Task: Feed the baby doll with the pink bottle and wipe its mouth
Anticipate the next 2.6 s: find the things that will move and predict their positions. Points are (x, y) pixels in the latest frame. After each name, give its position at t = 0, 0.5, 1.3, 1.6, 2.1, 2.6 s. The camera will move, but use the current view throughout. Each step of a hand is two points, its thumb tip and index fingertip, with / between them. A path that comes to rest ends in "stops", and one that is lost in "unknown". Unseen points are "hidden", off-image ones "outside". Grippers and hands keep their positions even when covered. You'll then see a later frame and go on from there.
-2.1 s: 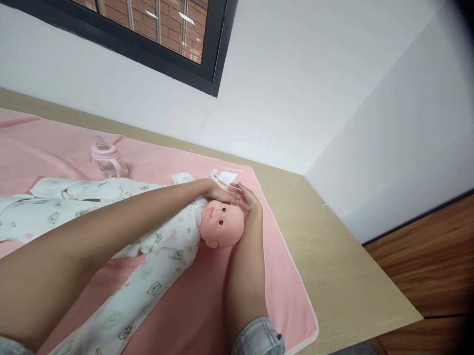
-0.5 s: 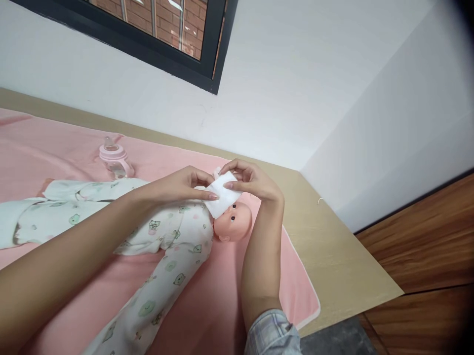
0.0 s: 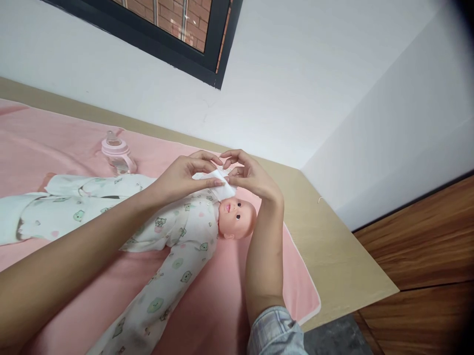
white tissue: (221, 183) (213, 201) (219, 212) (217, 210) (218, 204) (222, 202)
left hand: (224, 183)/(224, 179) (222, 197)/(217, 198) (222, 208)/(217, 213) (220, 207)/(215, 212) (220, 202)/(225, 202) (221, 199)/(228, 203)
right hand: (225, 180)/(221, 158) (239, 179)/(239, 164) (235, 186)/(237, 186) (232, 191)/(233, 193) stops

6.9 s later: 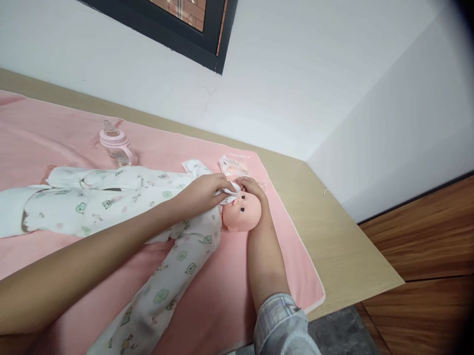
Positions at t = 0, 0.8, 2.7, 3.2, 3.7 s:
white tissue: (230, 193) (208, 165) (238, 166) stops
pink baby bottle: (116, 144) (116, 144) (114, 145) (117, 143) (170, 137)
clear bottle cap: hidden hidden (263, 178) (273, 185) (274, 158)
left hand: (228, 192)/(236, 196) (206, 166)/(212, 164) (123, 155)/(116, 135) (128, 148)/(115, 135) (174, 143)/(174, 120)
right hand: (236, 181)/(235, 182) (218, 164)/(213, 175) (262, 178)/(264, 173) (259, 185)/(272, 180) (269, 154)/(278, 148)

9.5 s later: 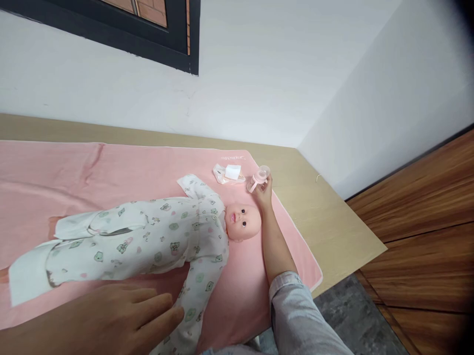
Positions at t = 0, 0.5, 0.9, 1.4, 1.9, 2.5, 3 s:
pink baby bottle: hidden hidden (259, 177) (221, 183) (196, 193) (187, 191) (129, 174)
clear bottle cap: hidden hidden (267, 168) (227, 162) (202, 171) (229, 175) (265, 173)

